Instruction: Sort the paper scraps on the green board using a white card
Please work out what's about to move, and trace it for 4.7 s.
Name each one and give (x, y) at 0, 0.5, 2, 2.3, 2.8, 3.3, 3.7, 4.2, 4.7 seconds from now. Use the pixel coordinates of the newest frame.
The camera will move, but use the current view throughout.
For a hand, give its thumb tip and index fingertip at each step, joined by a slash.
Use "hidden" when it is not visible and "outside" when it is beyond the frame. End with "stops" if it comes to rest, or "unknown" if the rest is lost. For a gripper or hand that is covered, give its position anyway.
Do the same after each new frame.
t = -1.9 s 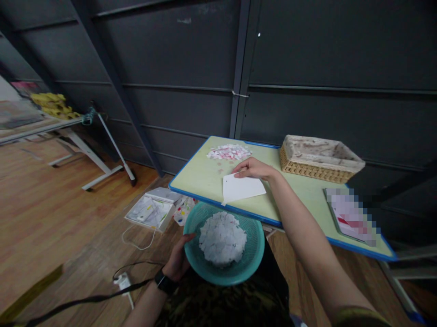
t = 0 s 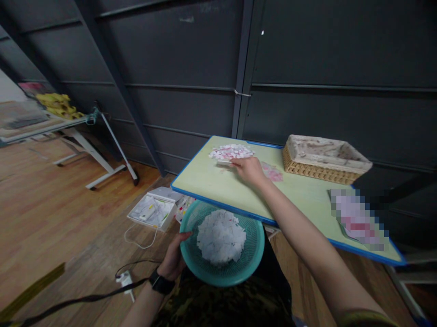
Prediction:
white card: (227, 163) (225, 161) (227, 166) (232, 162) (231, 168) (225, 172) (223, 176) (222, 173) (269, 169)
teal plastic basket of white scraps: (222, 243) (223, 243) (233, 254) (238, 256) (238, 255) (238, 254) (240, 255) (236, 252) (237, 253)
left hand: (193, 234)/(200, 231) (194, 234)/(200, 232) (204, 242)/(214, 238) (212, 247)/(220, 241) (214, 248)/(221, 238) (214, 246)/(221, 237) stops
right hand: (232, 165)/(230, 162) (232, 162)/(229, 158) (236, 166)/(233, 164) (239, 163)/(238, 160) (239, 170)/(237, 168) (233, 175)/(230, 173) (233, 187)/(226, 181) (227, 183)/(224, 178) (275, 160)/(275, 165)

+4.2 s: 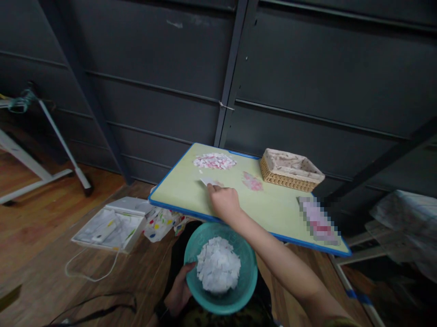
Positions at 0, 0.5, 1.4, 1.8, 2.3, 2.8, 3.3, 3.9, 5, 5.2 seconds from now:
white card: (208, 183) (251, 180) (212, 167) (231, 172) (234, 178) (233, 183) (227, 201) (234, 159) (233, 165) (234, 165)
teal plastic basket of white scraps: (221, 267) (221, 268) (224, 270) (221, 266) (219, 266) (213, 258) (213, 260) (218, 264) stops
small white paper scrap: (201, 171) (201, 171) (201, 171) (201, 171) (215, 187) (213, 194) hidden hidden hidden hidden
left hand: (196, 263)/(204, 253) (197, 262)/(205, 253) (196, 264)/(206, 258) (193, 263)/(204, 254) (193, 262)/(204, 253) (182, 253)/(189, 244) (179, 252)/(186, 248) (190, 258)/(199, 247) (192, 260)/(201, 250) (192, 261)/(201, 252)
right hand: (213, 194)/(209, 189) (257, 171)/(256, 176) (215, 165)/(212, 162) (232, 162)/(230, 160) (234, 167)/(232, 168) (231, 173)/(229, 174) (223, 191)/(218, 189) (246, 152)/(243, 152) (239, 159)/(237, 161) (241, 159)/(238, 160)

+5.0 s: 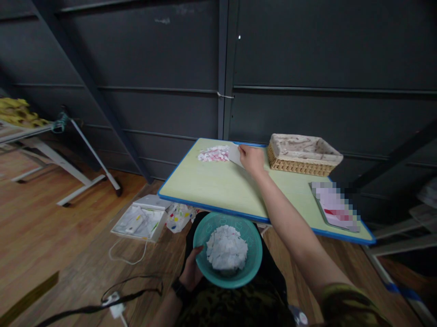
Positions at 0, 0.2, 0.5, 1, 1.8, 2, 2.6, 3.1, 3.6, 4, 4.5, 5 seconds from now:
white card: (236, 155) (237, 155) (239, 158) (237, 160) (239, 162) (241, 161) (239, 163) (237, 162) (233, 166) (229, 165) (224, 178) (219, 164)
teal plastic basket of white scraps: (227, 250) (227, 250) (228, 250) (227, 250) (227, 250) (227, 250) (227, 250) (227, 250) (227, 250) (228, 250) (218, 242) (218, 244)
small white paper scrap: hidden hidden hidden (227, 165) (221, 171) (221, 171) (221, 171) (221, 171) (219, 175) (218, 176) (215, 192) hidden
left hand: (204, 247)/(212, 238) (204, 248)/(212, 240) (204, 248)/(213, 239) (203, 248)/(212, 239) (204, 247)/(211, 238) (204, 248)/(212, 238) (204, 248)/(212, 238) (204, 248)/(213, 238) (204, 247)/(212, 239) (205, 248)/(212, 239) (192, 239)/(194, 229) (189, 238)/(193, 233)
right hand: (242, 149)/(240, 151) (243, 149)/(242, 150) (244, 149)/(242, 151) (243, 150)/(241, 151) (245, 150)/(242, 149) (247, 150)/(244, 149) (244, 151)/(241, 151) (244, 149)/(241, 149) (236, 154)/(235, 154) (234, 156)/(232, 156) (225, 169)/(225, 169) (227, 154)/(227, 156)

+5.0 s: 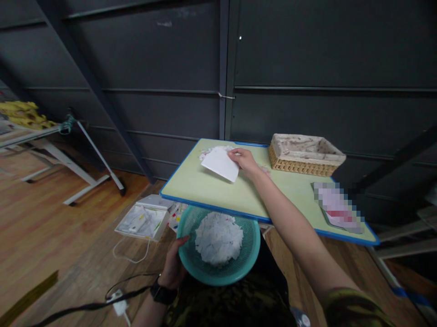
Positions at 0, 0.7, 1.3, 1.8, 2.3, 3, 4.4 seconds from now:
white card: (221, 163) (226, 158) (207, 169) (230, 156) (227, 159) (230, 156) (226, 160)
teal plastic basket of white scraps: (218, 243) (229, 251) stops
left hand: (190, 237)/(195, 232) (205, 248)/(212, 238) stops
right hand: (229, 154)/(228, 156) (231, 152)/(231, 150) (213, 171)/(211, 171) (234, 154)/(234, 152) (232, 158)/(231, 157) (234, 153)/(234, 154) (230, 157)/(230, 156)

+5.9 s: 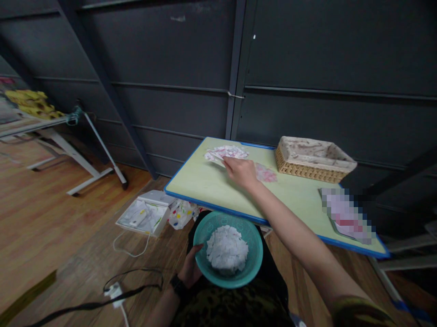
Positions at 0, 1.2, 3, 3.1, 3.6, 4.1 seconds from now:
white card: (218, 161) (253, 158) (255, 162) (253, 162) (258, 161) (257, 158)
right hand: (225, 164)/(222, 161) (261, 148)/(261, 148) (263, 154)/(263, 154) (262, 154)/(261, 154) (269, 155)/(267, 154) (267, 151)/(265, 152)

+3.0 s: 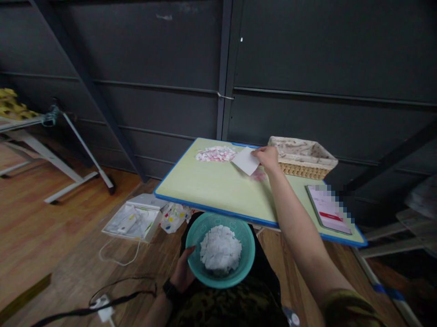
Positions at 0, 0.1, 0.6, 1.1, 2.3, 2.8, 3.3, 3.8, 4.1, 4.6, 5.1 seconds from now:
white card: (246, 162) (244, 162) (249, 161) (248, 158) (243, 164) (238, 167) (238, 158) (234, 167) (243, 167) (233, 165) (227, 160)
right hand: (254, 154)/(254, 154) (252, 154)/(252, 154) (259, 155)/(258, 154) (257, 151)/(255, 152) (250, 156)/(248, 157) (243, 158)/(243, 160) (246, 149)/(245, 149) (238, 159)/(239, 159) (248, 158)/(248, 160) (238, 162)/(239, 157) (234, 163)/(233, 152)

